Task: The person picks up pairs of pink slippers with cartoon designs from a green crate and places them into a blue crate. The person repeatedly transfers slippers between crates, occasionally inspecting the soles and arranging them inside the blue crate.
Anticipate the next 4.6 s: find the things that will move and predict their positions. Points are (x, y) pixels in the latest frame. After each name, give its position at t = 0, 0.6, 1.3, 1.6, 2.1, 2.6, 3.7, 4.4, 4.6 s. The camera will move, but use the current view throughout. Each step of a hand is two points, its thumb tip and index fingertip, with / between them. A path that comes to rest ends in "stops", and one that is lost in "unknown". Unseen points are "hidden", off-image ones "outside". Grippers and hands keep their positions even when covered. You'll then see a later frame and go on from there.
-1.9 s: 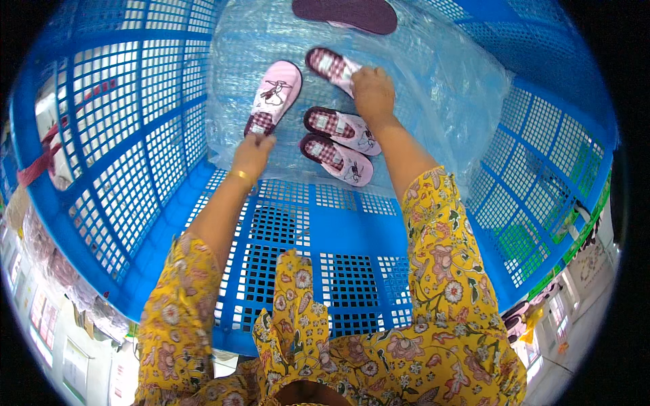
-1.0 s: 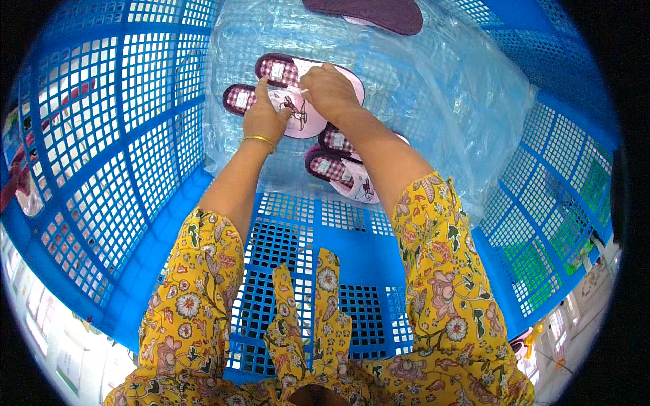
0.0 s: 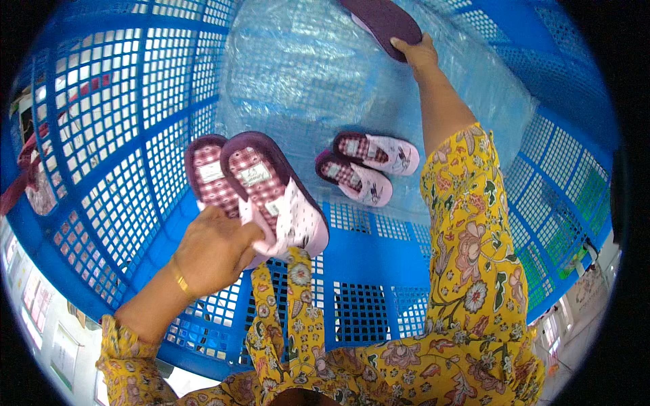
pink cartoon slipper: (218, 188) (182, 229) (188, 221) (183, 221) (189, 221) (194, 218) (282, 378) (384, 374) (408, 371)
pink cartoon slipper: (274, 195) (249, 234) (255, 231) (253, 228) (260, 230) (258, 218) outside (450, 384) (456, 377)
pink cartoon slipper: (384, 22) (337, 114) (337, 114) (337, 114) (336, 115) (346, 128) outside (475, 396) (473, 393)
pink cartoon slipper: (376, 152) (375, 155) (408, 116) (347, 76) (334, 79) (377, 103) hidden outside outside
left hand: (253, 250)/(258, 240) (238, 297)/(244, 289) (240, 289)/(247, 281) (238, 292)/(247, 283) (243, 295)/(251, 287) (241, 280)/(246, 271) outside (446, 401)/(431, 401) (455, 390)/(441, 392)
right hand: (391, 40)/(417, 36) (391, 156)/(401, 136) (424, 118)/(427, 112) (344, 70)/(348, 61) (332, 110)/(326, 93) (369, 118)/(370, 109) (497, 404)/(503, 403) (477, 392)/(481, 391) (475, 389)/(478, 389)

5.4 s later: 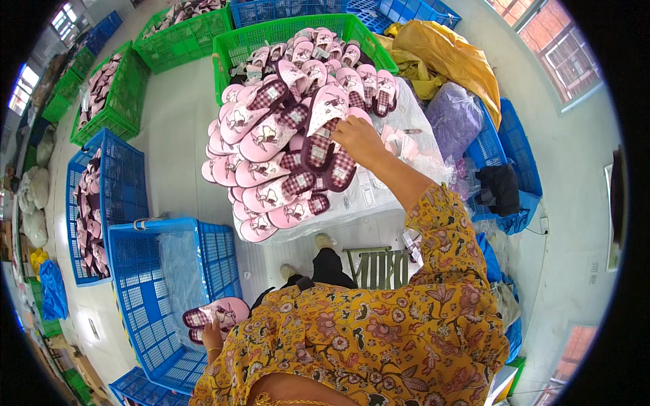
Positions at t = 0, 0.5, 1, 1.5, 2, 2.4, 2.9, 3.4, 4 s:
pink cartoon slipper: (218, 332) (234, 343) (230, 326) (255, 126) (274, 116) (285, 116) (264, 136) hidden hidden
pink cartoon slipper: (216, 314) (240, 318) (245, 295) (316, 125) (314, 123) (308, 115) (308, 115) hidden hidden
pink cartoon slipper: (347, 152) (349, 101) (353, 97) (357, 101) (357, 101) (357, 101) hidden hidden hidden
pink cartoon slipper: (324, 126) (335, 75) (347, 75) (347, 75) (347, 75) (347, 75) hidden hidden hidden
left hand: (215, 325)/(214, 320) (242, 324)/(241, 335) (248, 304)/(245, 317) (318, 140)/(307, 139) (309, 124)/(308, 119) (305, 136)/(311, 127) (262, 316)/(263, 316) (255, 365)/(260, 366) (220, 355)/(222, 356)
right hand: (341, 140)/(338, 139) (343, 95)/(340, 94) (346, 133)/(342, 123) (362, 191)/(359, 189) (371, 207)/(370, 205) (354, 194)/(352, 193) (318, 242)/(316, 240) (249, 307)/(248, 301) (199, 314)/(199, 311)

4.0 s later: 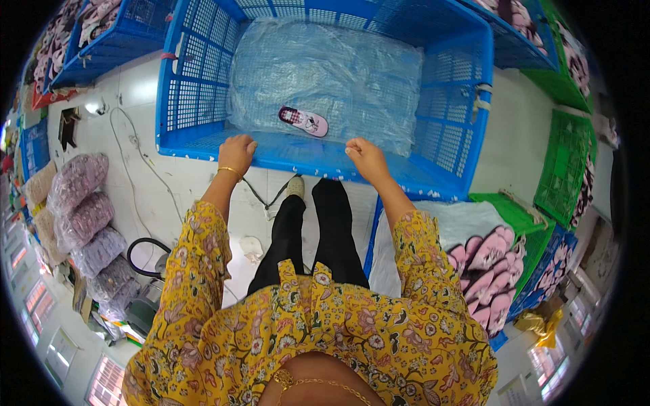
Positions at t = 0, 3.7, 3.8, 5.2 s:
pink cartoon slipper: (304, 121) (397, 159) (394, 156) (399, 189)
right hand: (348, 152)/(349, 146) (392, 170)/(396, 166) (388, 168)/(394, 165) (386, 204)/(396, 200)

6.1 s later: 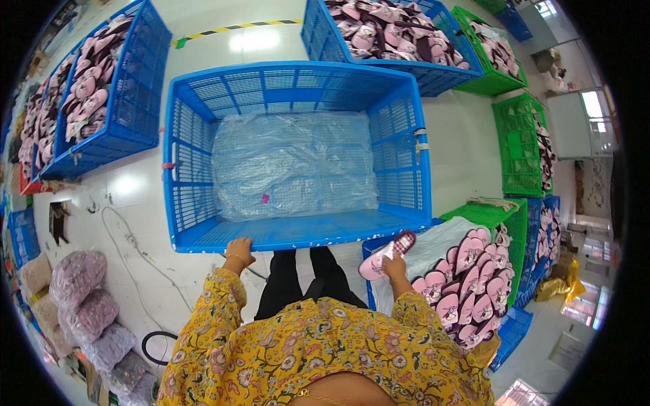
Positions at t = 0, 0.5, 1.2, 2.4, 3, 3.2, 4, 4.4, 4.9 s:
pink cartoon slipper: (387, 256) (373, 248) (374, 244) (349, 231) (358, 220) (395, 211) (445, 203) (463, 169) (469, 157)
blue crate with plastic liner: (295, 162) (300, 162) (296, 162) (278, 170) (251, 168) (237, 149) stops
left hand: (253, 258)/(251, 243) (243, 249)/(245, 244) (241, 255)/(244, 250) (213, 260)/(216, 256) (229, 230)/(230, 230) (253, 215)/(253, 216) (352, 168)/(348, 169) (371, 119)/(369, 120) (412, 45)/(413, 40)
right hand: (384, 256)/(389, 253) (368, 252)/(375, 249) (368, 235)/(369, 238) (349, 227)/(351, 228) (355, 222)/(356, 222) (391, 210)/(392, 213) (444, 202)/(444, 206) (463, 170)/(463, 175) (470, 158)/(471, 162)

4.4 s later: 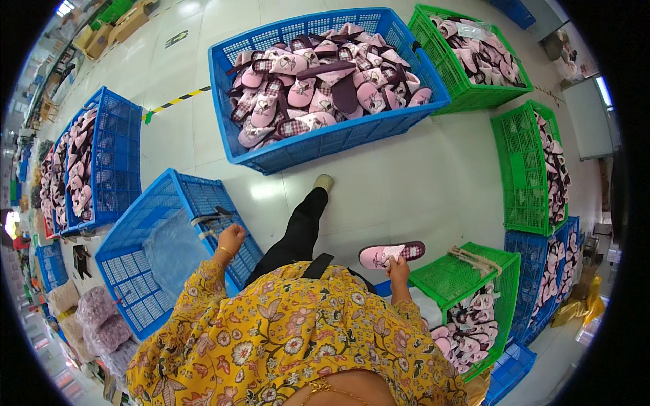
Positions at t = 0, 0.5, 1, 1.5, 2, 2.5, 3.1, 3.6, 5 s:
pink cartoon slipper: (391, 255) (402, 237) (414, 228) (433, 195) (437, 164) (427, 184) (425, 197) (425, 195) (438, 113)
pink cartoon slipper: (326, 71) (330, 67) (331, 62) (384, 45) (392, 26) (379, 9) (389, 2) (388, 1) (388, 17)
left hand: (244, 233)/(243, 232) (304, 94)/(307, 82) (310, 79)/(308, 77) (373, 68)/(380, 72) (385, 49)/(387, 51) (374, 28)/(400, 33) (383, 25)/(406, 28) (378, 20)/(407, 23) (370, 32)/(398, 45)
right hand: (390, 257)/(391, 262) (404, 238)/(405, 244) (412, 229)/(413, 233) (434, 197)/(435, 200) (449, 166)/(449, 171) (436, 183)/(435, 186) (432, 198)/(432, 201) (431, 195)/(430, 198) (465, 119)/(453, 105)

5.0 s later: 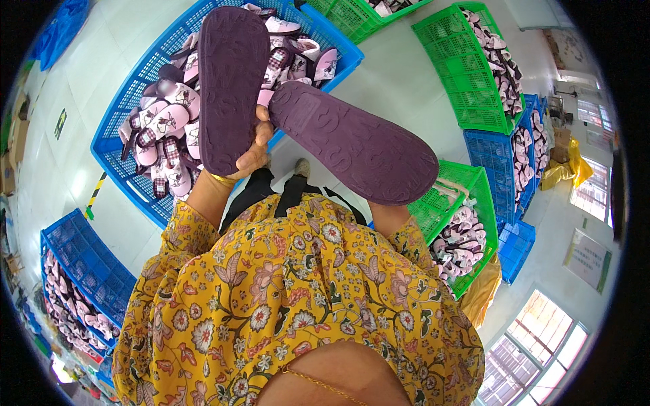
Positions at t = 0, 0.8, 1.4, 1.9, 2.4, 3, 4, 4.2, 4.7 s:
pink cartoon slipper: (353, 143) (339, 152) (321, 103) (306, 116) stops
pink cartoon slipper: (233, 89) (223, 110) (246, 118) (248, 119) (249, 123) stops
left hand: (223, 106)/(269, 112) (226, 129)/(253, 132) (243, 134)/(276, 141) (250, 139)/(277, 134) (252, 132)/(282, 129) (252, 135)/(282, 132) (256, 138)/(284, 136) stops
right hand: (390, 138)/(371, 124) (368, 124)/(342, 112) (334, 105)/(317, 95) (317, 114)/(299, 109) (321, 114)/(304, 107) (323, 114)/(305, 108) stops

